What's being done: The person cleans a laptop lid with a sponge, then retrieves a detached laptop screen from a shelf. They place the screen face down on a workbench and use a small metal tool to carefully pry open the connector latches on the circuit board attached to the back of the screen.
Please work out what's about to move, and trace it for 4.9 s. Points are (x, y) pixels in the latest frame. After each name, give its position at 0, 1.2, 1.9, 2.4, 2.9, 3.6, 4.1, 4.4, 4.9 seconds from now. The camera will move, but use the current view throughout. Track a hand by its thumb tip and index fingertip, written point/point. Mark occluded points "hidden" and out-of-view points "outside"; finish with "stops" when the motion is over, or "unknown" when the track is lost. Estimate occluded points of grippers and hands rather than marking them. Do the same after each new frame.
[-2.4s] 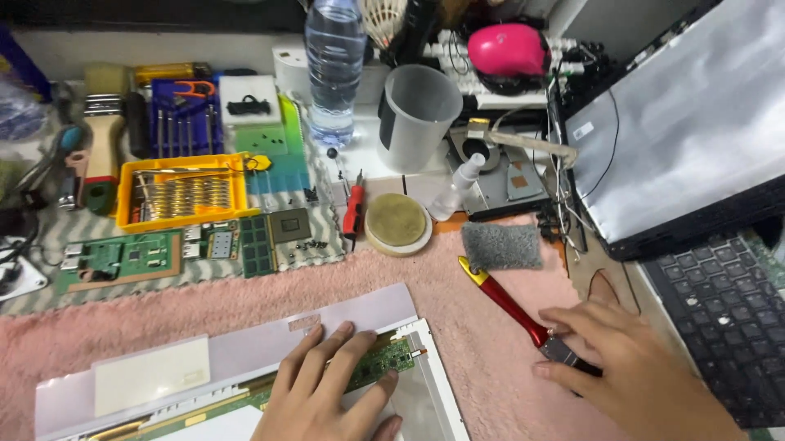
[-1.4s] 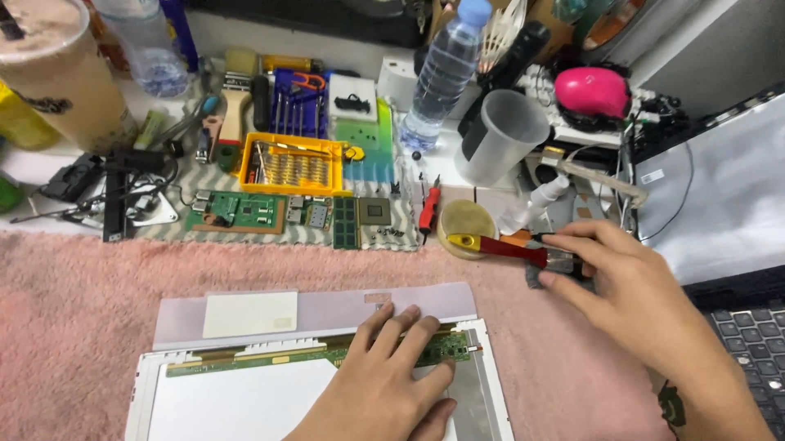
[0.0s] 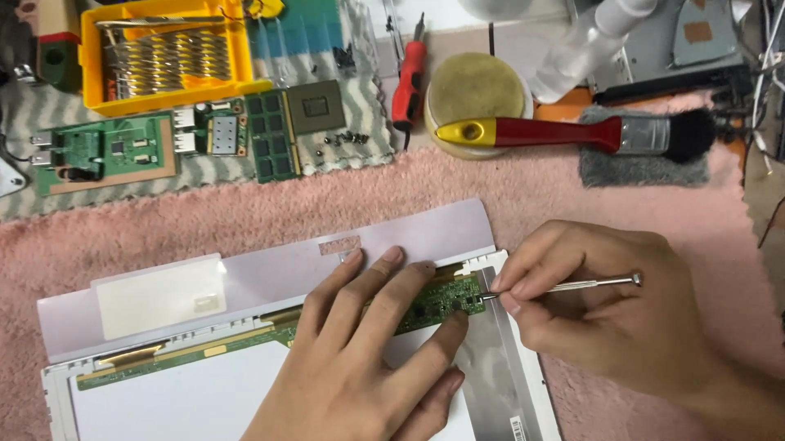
right hand: (508, 301)/(525, 301) (497, 294)/(509, 304) (500, 298)/(513, 306) (504, 301)/(513, 305) (506, 303)/(509, 307) (514, 302)/(509, 308) (512, 308)/(514, 311) (504, 306)/(511, 309) (498, 299)/(502, 301)

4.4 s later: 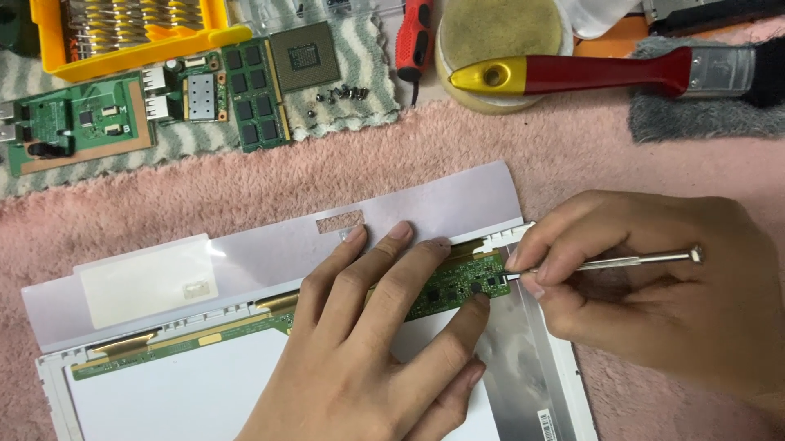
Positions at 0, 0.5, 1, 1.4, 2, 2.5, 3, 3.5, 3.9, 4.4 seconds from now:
left hand: (481, 360)/(477, 309) (487, 361)/(479, 308) (484, 360)/(480, 308) (485, 363)/(476, 309) (478, 365)/(471, 314) (475, 368)/(469, 316) (475, 366)/(465, 317) (477, 364)/(466, 315) (477, 363)/(463, 317) (478, 363)/(459, 321)
right hand: (533, 284)/(542, 288) (526, 276)/(530, 279) (524, 275)/(533, 279) (523, 273)/(536, 281) (515, 273)/(535, 275) (517, 276)/(537, 269) (518, 275)/(537, 270) (520, 276)/(539, 270) (518, 274)/(536, 271) (515, 278)/(533, 277)

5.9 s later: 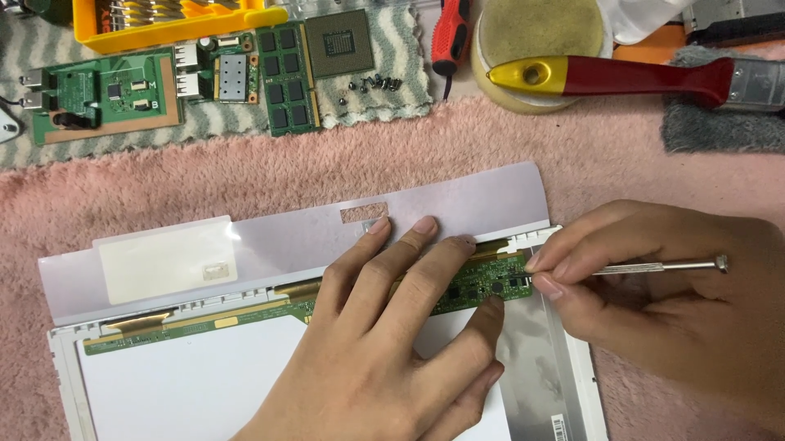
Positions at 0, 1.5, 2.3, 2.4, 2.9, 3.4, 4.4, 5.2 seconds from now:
small silver precision screwdriver: (627, 268) (628, 266) (624, 274) (624, 271) (623, 266) (620, 261) (627, 256) (623, 247)
left hand: (503, 358)/(484, 316) (504, 352)/(480, 320) (505, 356)/(470, 332) (504, 357)/(470, 333) (499, 362)/(472, 330) (501, 363)/(466, 336) (504, 360)/(471, 327) (494, 358)/(476, 319)
right hand: (536, 277)/(555, 286) (544, 279)/(560, 285) (550, 288)/(557, 296) (549, 287)/(555, 296) (548, 283)/(557, 290) (541, 278)/(561, 278) (550, 262)/(579, 252) (551, 266)/(594, 236)

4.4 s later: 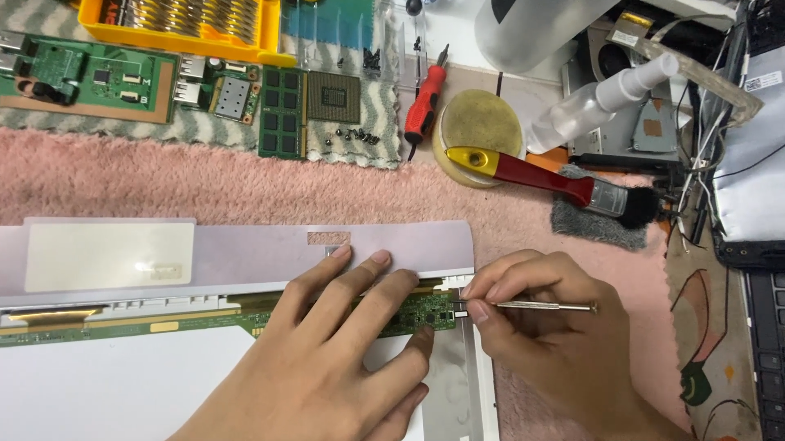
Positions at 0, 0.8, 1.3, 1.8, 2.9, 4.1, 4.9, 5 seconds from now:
small silver precision screwdriver: (527, 305) (525, 299) (519, 275) (519, 277) (521, 301) (518, 301) (526, 319) (528, 323)
left hand: (433, 384)/(409, 355) (426, 382)/(414, 347) (422, 378)/(410, 352) (420, 378)/(407, 354) (417, 381)/(411, 353) (413, 373)/(408, 353) stops
right hand: (474, 305)/(496, 299) (474, 309)/(506, 288) (478, 300)/(498, 249) (474, 303)/(495, 256) (468, 309)/(476, 299) (467, 306)/(468, 287) (466, 319)/(490, 319) (465, 327)/(487, 328)

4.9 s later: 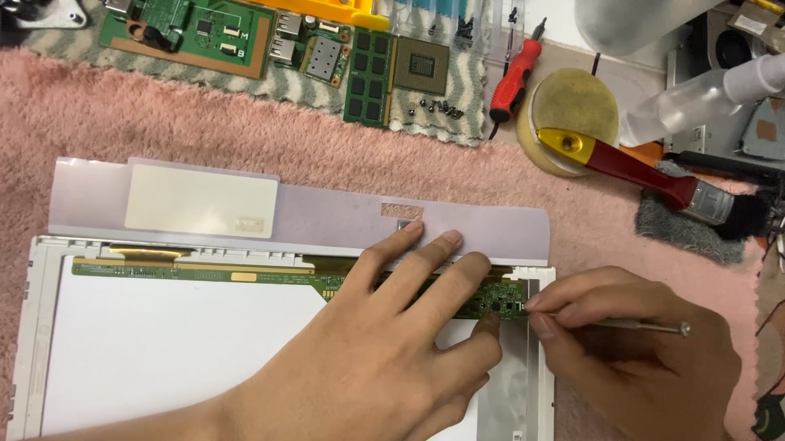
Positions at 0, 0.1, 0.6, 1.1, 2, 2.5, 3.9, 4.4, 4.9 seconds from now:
left hand: (481, 363)/(480, 339) (481, 362)/(477, 339) (488, 371)/(475, 341) stops
right hand: (535, 314)/(565, 317) (533, 322)/(560, 326) (536, 318)/(556, 330) (534, 325)/(556, 334) (534, 328)/(552, 337) stops

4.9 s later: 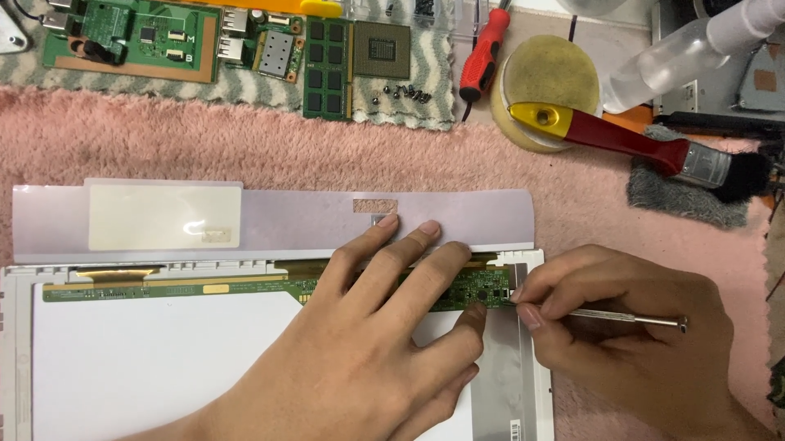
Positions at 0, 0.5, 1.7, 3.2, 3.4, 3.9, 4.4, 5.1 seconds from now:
right hand: (520, 312)/(540, 320) (520, 313)/(544, 276) (516, 313)/(533, 303) (517, 307)/(543, 305) (516, 311)/(547, 300) stops

